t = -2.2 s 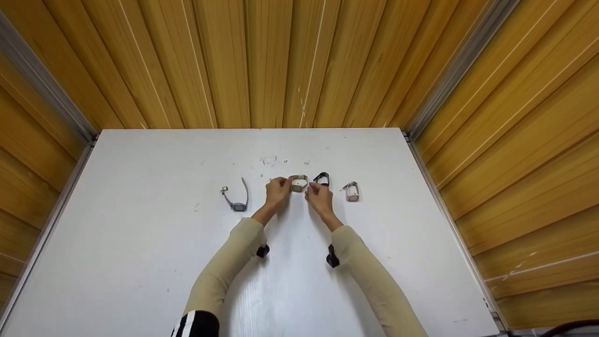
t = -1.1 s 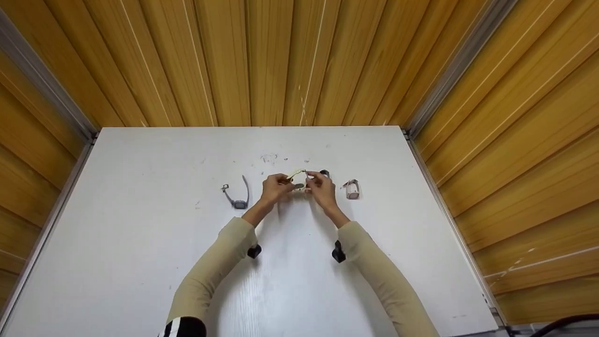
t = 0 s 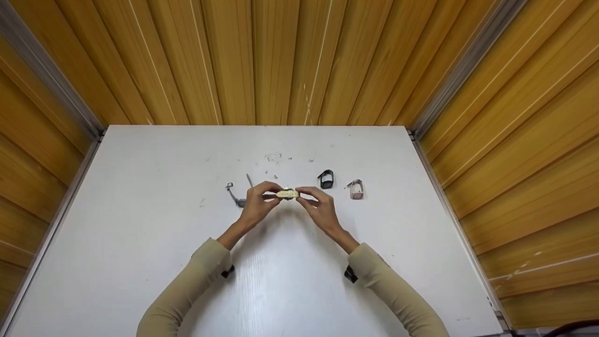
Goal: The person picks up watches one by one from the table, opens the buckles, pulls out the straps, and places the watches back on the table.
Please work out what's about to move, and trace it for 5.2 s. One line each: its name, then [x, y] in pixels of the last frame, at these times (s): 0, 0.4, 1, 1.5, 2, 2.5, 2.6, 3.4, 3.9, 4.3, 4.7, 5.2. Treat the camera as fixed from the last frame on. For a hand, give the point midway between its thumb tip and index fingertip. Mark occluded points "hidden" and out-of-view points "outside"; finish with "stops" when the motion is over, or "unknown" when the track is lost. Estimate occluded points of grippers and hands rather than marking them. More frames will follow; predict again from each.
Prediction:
cream wristwatch: [287, 194] [291, 196] [296, 195] [296, 196] [298, 197] [297, 196] [297, 197] [297, 200] stops
left hand: [288, 198] [294, 199] [302, 198] [302, 199] [303, 199] [297, 200] [296, 201] [298, 202] stops

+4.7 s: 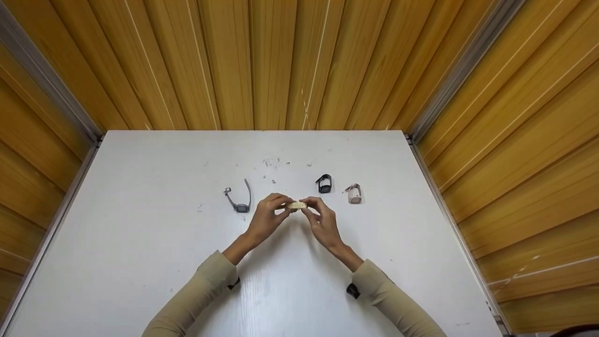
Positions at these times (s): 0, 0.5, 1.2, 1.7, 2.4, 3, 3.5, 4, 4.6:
right hand: [307, 208] [306, 209] [307, 209] [304, 207] [309, 207] [308, 206] [305, 209] [320, 199] [322, 196]

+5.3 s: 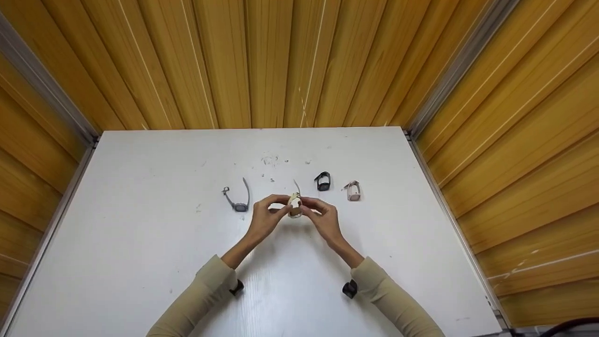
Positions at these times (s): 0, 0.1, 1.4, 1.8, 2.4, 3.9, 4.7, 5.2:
cream wristwatch: [295, 205] [294, 205] [294, 209] [294, 211] [293, 214] [293, 219] stops
right hand: [306, 206] [305, 206] [305, 211] [306, 211] [303, 213] [303, 216] stops

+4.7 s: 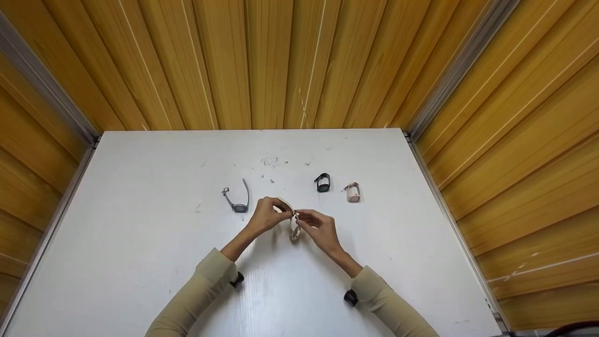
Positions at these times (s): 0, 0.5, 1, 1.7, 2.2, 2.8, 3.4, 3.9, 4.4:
left hand: [297, 215] [297, 215] [299, 212] [303, 210] [303, 211] [302, 208] [300, 206] [300, 205] [293, 200]

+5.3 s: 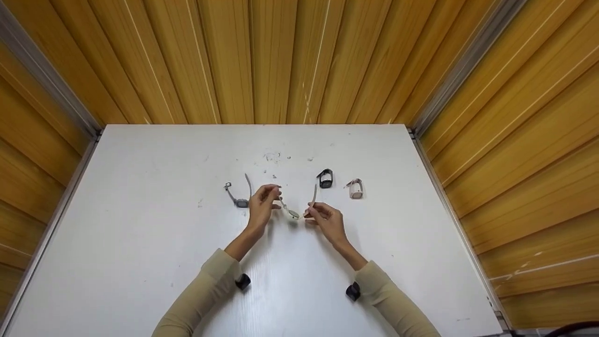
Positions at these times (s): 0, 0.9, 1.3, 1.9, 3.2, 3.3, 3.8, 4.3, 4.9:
cream wristwatch: [294, 214] [289, 209] [281, 199] [277, 195] [276, 189] stops
black wristwatch: [325, 179] [325, 179] [325, 179] [325, 179] [325, 179] [325, 179] [322, 183] [325, 178] [303, 203]
left hand: [283, 190] [280, 195] [276, 186] [273, 184] [312, 180] [316, 182] [319, 185] [322, 181] [303, 207]
right hand: [314, 210] [311, 195] [298, 185] [288, 190] [337, 177] [339, 180] [334, 188] [336, 182] [316, 204]

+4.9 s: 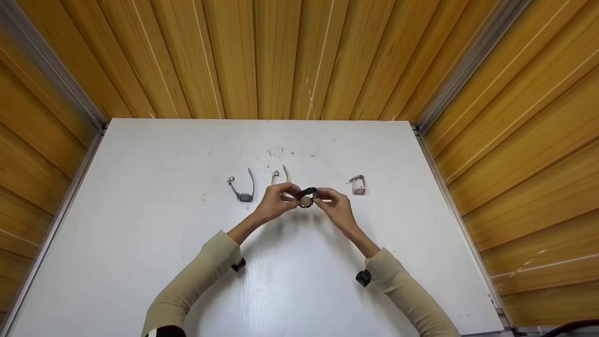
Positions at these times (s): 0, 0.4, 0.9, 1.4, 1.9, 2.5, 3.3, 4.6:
right hand: [319, 199] [316, 206] [313, 207] stops

